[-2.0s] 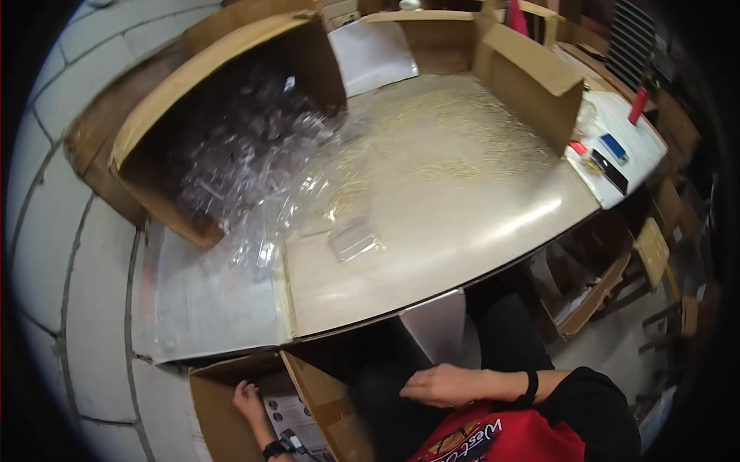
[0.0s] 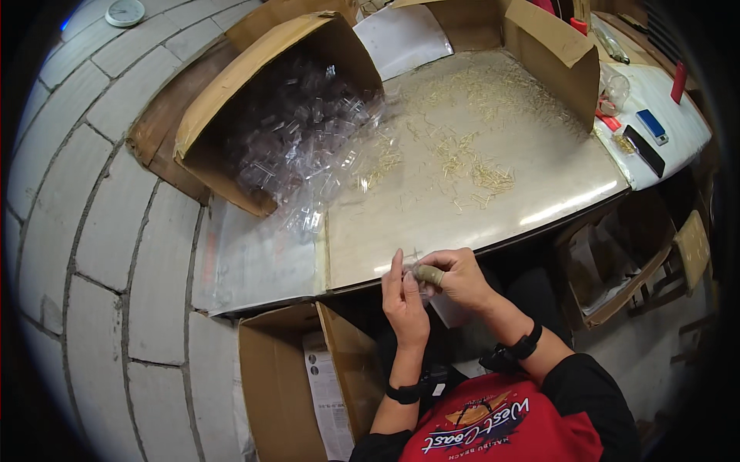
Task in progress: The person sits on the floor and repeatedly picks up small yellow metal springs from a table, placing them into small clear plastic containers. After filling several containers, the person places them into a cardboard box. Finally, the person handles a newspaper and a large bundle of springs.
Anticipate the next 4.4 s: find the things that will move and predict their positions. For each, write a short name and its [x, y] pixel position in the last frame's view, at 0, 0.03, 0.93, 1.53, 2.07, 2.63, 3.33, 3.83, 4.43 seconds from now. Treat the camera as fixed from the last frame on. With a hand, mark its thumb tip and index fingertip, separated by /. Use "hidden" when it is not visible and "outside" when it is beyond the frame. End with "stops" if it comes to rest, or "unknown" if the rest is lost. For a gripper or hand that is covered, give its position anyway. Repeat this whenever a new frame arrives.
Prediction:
small clear plastic container: [416, 277] [416, 278] [396, 287] [384, 348] [449, 330] [467, 333] [466, 334] [449, 347] [448, 338]
bunch of small yellow springs: [476, 171] [476, 171] [476, 171] [480, 174] [457, 165] [427, 215] [461, 336] [444, 349] [443, 336]
left hand: [409, 274]/[400, 254] [409, 276]/[400, 255] [376, 282]/[384, 278] [391, 343]/[386, 340] [444, 335]/[445, 318] [443, 315]/[457, 308] [448, 319]/[463, 316] [436, 335]/[448, 335] [443, 332]/[445, 324]
right hand: [418, 271]/[413, 271] [418, 272]/[413, 272] [411, 311]/[408, 299] [464, 199]/[471, 174] [448, 197]/[449, 170] [430, 237]/[423, 218] [492, 324]/[474, 311] [474, 304]/[459, 295] [439, 200]/[425, 186]

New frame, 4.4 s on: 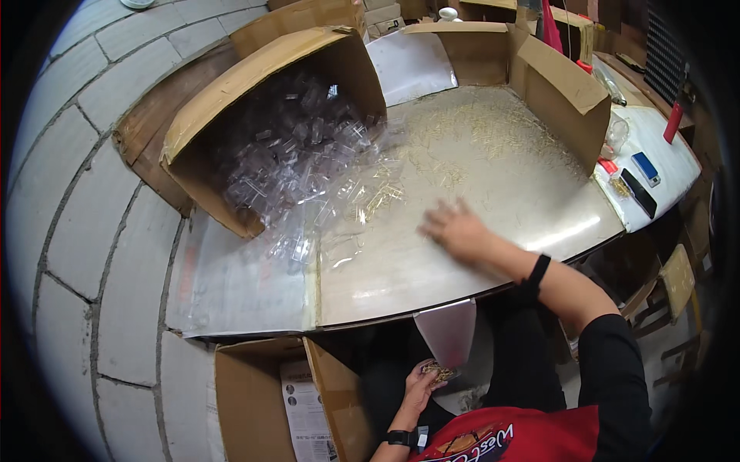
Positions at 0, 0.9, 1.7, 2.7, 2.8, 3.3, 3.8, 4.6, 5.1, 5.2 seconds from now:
small clear plastic container: [437, 374] [448, 373] [451, 377] [453, 363] [450, 367] [447, 349] [451, 361] stops
bunch of small yellow springs: [437, 374] [447, 378] [452, 381] [480, 379] [477, 381] [460, 362] [462, 372] [471, 376] [467, 367] [467, 367]
left hand: [433, 369]/[435, 360] [430, 361]/[440, 359] [435, 361]/[449, 362] [435, 344]/[450, 347] [431, 345]/[446, 347] [425, 344]/[439, 334] [428, 353]/[441, 344] [456, 387]/[449, 349] [461, 374]/[450, 348] [460, 371]/[450, 348]
right hand: [440, 238]/[427, 222] [482, 245]/[476, 227] [494, 355]/[487, 346] [467, 343]/[465, 337] [462, 349]/[460, 342] [487, 360]/[492, 344] [470, 384]/[462, 377] [485, 354]/[485, 347] [473, 350]/[474, 342] [474, 351]/[477, 339]

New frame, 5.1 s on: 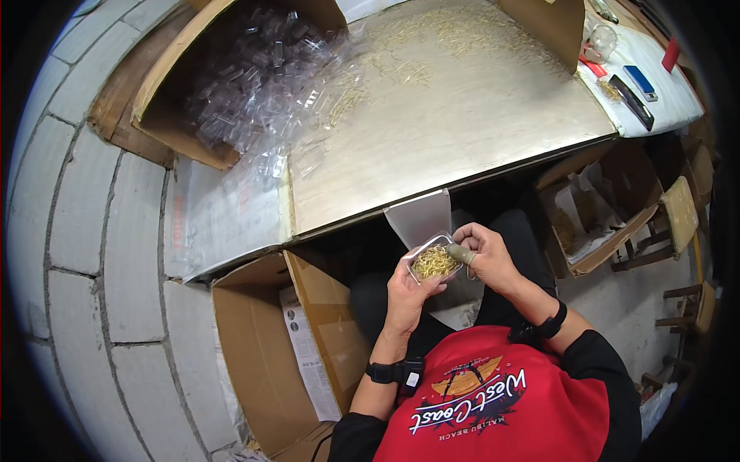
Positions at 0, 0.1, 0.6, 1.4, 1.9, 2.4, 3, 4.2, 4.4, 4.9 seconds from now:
small clear plastic container: [435, 261] [435, 261] [437, 263] [410, 257] [380, 268] [292, 270] [324, 284] hidden hidden hidden
small clear plastic container: [308, 161] [308, 161] [308, 161] [308, 161] [308, 161] hidden hidden [304, 163] [320, 173] [331, 184]
bunch of small yellow springs: [434, 262] [434, 262] [436, 267] [411, 259] [380, 269] [293, 271] hidden hidden hidden hidden
bunch of small yellow springs: hidden hidden hidden hidden hidden hidden hidden [416, 88] [433, 113] [419, 111]
left hand: [440, 277]/[428, 249] [439, 274]/[428, 249] [435, 272]/[432, 251] [388, 242]/[410, 233] [383, 284]/[376, 244] [258, 270]/[279, 255] [323, 281]/[322, 277] [323, 182]/[316, 168] [332, 201]/[327, 185] [321, 182]/[317, 180]
right hand: [452, 250]/[453, 241] [452, 251]/[456, 238] [444, 245]/[445, 235] [429, 272]/[416, 236] [400, 281]/[383, 252] [422, 233]/[400, 206] [469, 173]/[453, 145] [414, 110]/[402, 94] [482, 58]/[487, 47] [407, 133]/[408, 107]

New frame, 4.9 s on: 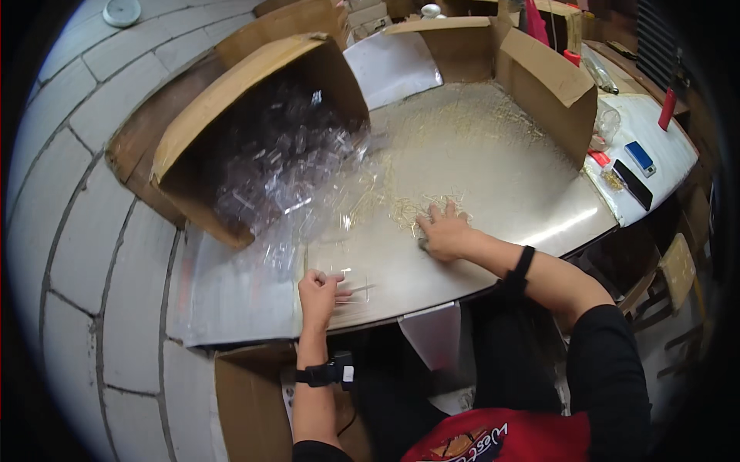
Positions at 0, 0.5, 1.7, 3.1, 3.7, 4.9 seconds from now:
small clear plastic container: [348, 288] [413, 383] [446, 376] [432, 379] [424, 384] [426, 379]
bunch of small yellow springs: [434, 215] [411, 237] [446, 370] [427, 369] stops
left hand: [337, 282]/[333, 279] [399, 383]/[397, 372] [424, 362]/[440, 358] [412, 349]/[429, 348] [408, 356]/[424, 351] [416, 354]/[422, 348]
right hand: [423, 240]/[424, 212] [409, 258]/[406, 233] [467, 370]/[449, 356] [439, 361]/[426, 350] [438, 370]/[422, 355] [439, 369]/[422, 349]

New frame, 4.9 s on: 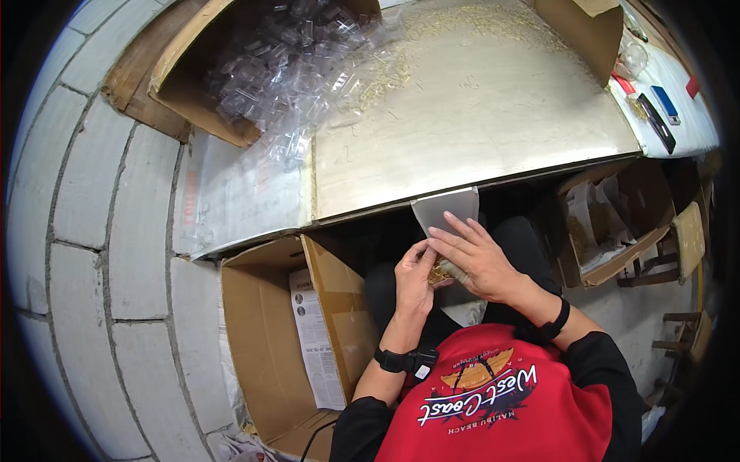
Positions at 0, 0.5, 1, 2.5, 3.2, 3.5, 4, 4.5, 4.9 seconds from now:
small clear plastic container: [441, 267] [440, 256] [437, 260] [428, 268] [424, 276] [447, 278] [461, 271] [451, 288] [460, 279]
bunch of small yellow springs: [439, 271] [438, 260] [434, 261] [427, 272] [427, 280] [448, 281] [461, 273] [451, 289] [458, 280]
left hand: [429, 245]/[436, 240] [413, 247]/[429, 239] [415, 250]/[427, 242] [403, 253]/[422, 250] [419, 265]/[421, 263] [442, 266]/[443, 263] [448, 254]/[463, 256] [440, 263]/[455, 270] [431, 244]/[459, 252]
right hand: [453, 264]/[436, 236] [464, 261]/[463, 214] [456, 257]/[452, 227] [444, 247]/[430, 215] [452, 146]/[439, 128] [449, 149]/[443, 128] [475, 255]/[463, 229] [480, 262]/[470, 248] [471, 266]/[454, 253]

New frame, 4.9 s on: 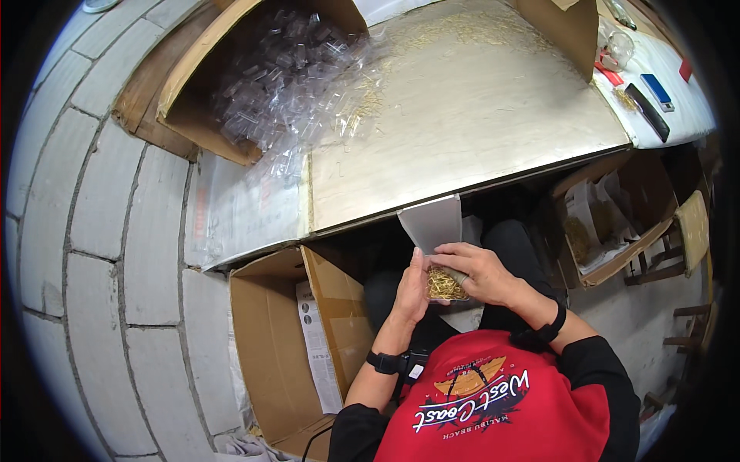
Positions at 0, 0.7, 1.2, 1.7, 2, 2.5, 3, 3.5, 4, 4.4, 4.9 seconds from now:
small clear plastic container: [446, 283] [444, 285] [447, 273] [442, 269] [448, 269] [440, 271] [419, 259] [277, 256] [332, 300] [338, 292] hidden
bunch of small yellow springs: [445, 284] [443, 286] [446, 274] [442, 270] [448, 271] [439, 273] [419, 259] [277, 256] [332, 300] hidden hidden
left hand: [418, 250]/[447, 258] [424, 257]/[445, 258] [423, 255]/[438, 252] [424, 256]/[435, 252] [431, 257]/[439, 252] [417, 250]/[438, 251] [402, 243]/[411, 239] [249, 255]/[268, 242] [322, 296]/[321, 291] [338, 293]/[337, 286] [325, 287]/[324, 281]
right hand: [457, 270]/[438, 258] [448, 269]/[435, 262] [446, 280]/[442, 242] [459, 259]/[451, 239] [457, 252]/[448, 241] [450, 260]/[436, 247] [457, 237]/[453, 216] [459, 225]/[452, 214] [469, 184]/[465, 174] [471, 198]/[467, 194] [470, 205]/[463, 195]

